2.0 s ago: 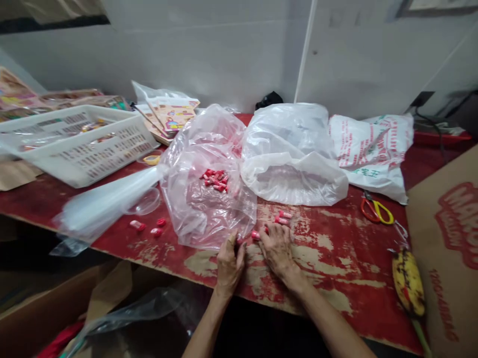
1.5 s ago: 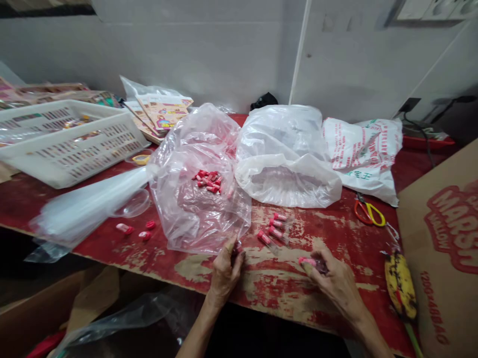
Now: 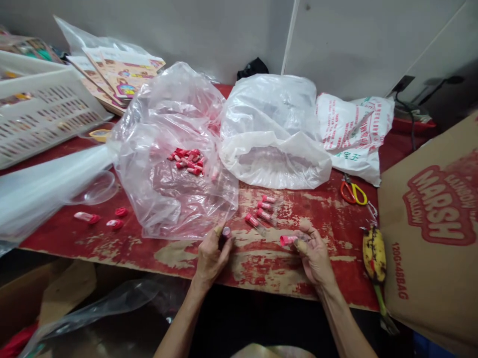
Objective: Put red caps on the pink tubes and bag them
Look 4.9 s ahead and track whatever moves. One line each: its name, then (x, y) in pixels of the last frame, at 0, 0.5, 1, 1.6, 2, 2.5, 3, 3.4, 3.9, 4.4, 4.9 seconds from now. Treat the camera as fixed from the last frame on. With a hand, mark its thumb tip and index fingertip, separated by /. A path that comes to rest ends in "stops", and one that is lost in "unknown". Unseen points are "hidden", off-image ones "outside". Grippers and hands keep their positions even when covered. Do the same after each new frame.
pink tube with red cap: (290, 240) (291, 239) (285, 238) (287, 235) (288, 238) (292, 236) (289, 236) (283, 238) (283, 236) (284, 236) (266, 239)
right hand: (295, 240)/(302, 229) (293, 241)/(298, 225) (289, 245)/(287, 235) (286, 240)/(287, 228) (294, 237)/(297, 227) (293, 240)/(293, 228) (287, 243)/(285, 228) (284, 241)/(280, 229) (285, 240)/(282, 226) (284, 241)/(281, 227) (265, 244)/(267, 218)

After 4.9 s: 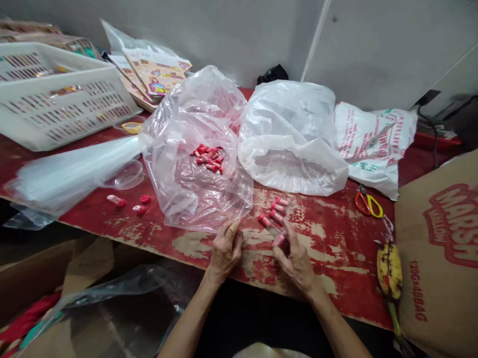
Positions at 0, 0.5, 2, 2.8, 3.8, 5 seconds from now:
pink tube with red cap: (280, 240) (240, 232) hidden hidden hidden hidden
pink tube with red cap: (266, 222) (263, 220) (307, 241) (307, 245) (303, 239) (314, 244)
right hand: (278, 244)/(282, 219) (267, 237)/(259, 221) (298, 238)/(301, 237) (315, 237)/(312, 237) (309, 243)/(307, 230) (316, 245)/(320, 236)

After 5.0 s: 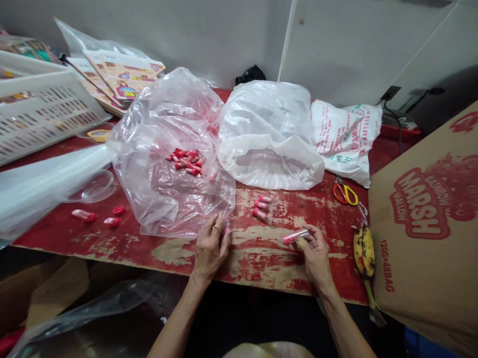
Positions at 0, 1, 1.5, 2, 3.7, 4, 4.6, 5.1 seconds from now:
pink tube with red cap: (295, 237) (265, 249) (239, 231) (232, 249) hidden hidden hidden hidden
small bunch of capped pink tubes: (223, 229) (227, 235) (228, 232) (229, 246) hidden hidden hidden hidden
left hand: (227, 232)/(224, 214) (223, 234)/(221, 216) (228, 233)/(227, 221) (224, 237)/(223, 227) unknown
right hand: (296, 237)/(299, 229) (266, 254)/(261, 238) (236, 235)/(238, 215) (235, 243)/(235, 233) unknown

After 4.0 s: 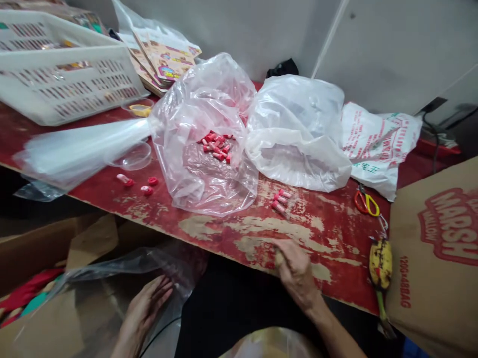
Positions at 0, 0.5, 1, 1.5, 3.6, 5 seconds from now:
left hand: (166, 279)/(165, 277) (221, 272)/(222, 266) (246, 277)/(247, 272) (236, 276)/(238, 271) outside (199, 255)/(200, 254)
right hand: (281, 254)/(269, 242) (304, 243)/(294, 229) (287, 254)/(278, 244) (249, 272)/(238, 268) unknown

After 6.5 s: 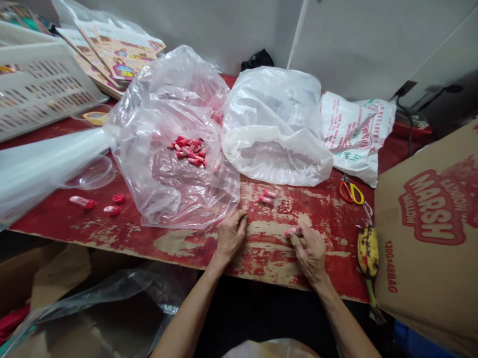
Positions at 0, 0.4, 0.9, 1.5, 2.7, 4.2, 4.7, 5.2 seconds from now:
pink tube with red cap: (292, 232) (294, 232) (298, 229) (245, 227) hidden hidden (242, 218) (241, 220)
pink tube with red cap: (266, 200) (266, 200) (266, 200) (266, 200) (283, 230) (262, 231) (273, 226) (265, 231)
left hand: (245, 217)/(249, 217) (245, 217)/(249, 217) (245, 217)/(250, 217) (248, 226)/(247, 210) (251, 226)/(254, 212) (242, 221)/(240, 204) (241, 224)/(243, 208) (243, 223)/(245, 206)
right hand: (292, 235)/(295, 220) (294, 235)/(297, 220) (294, 234)/(297, 219) (265, 227)/(261, 206) (282, 231)/(282, 224) (272, 222)/(270, 219) (274, 229)/(273, 218) (268, 220)/(266, 206)

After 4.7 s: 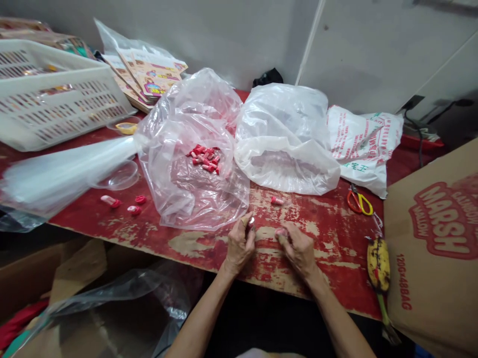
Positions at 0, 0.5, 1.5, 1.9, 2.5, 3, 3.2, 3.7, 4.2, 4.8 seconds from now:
pink tube with red cap: (277, 201) (277, 201) (285, 219) (294, 235) (296, 239) (299, 235) (294, 236) (295, 237) (296, 244) (289, 244)
right hand: (282, 235)/(280, 224) (276, 226)/(274, 212) (290, 224)/(284, 216) (302, 242)/(295, 226) (291, 241)/(289, 233) (297, 240)/(301, 222) (294, 240)/(295, 223) (292, 241)/(293, 227) (302, 234)/(297, 225) (293, 243)/(297, 229)

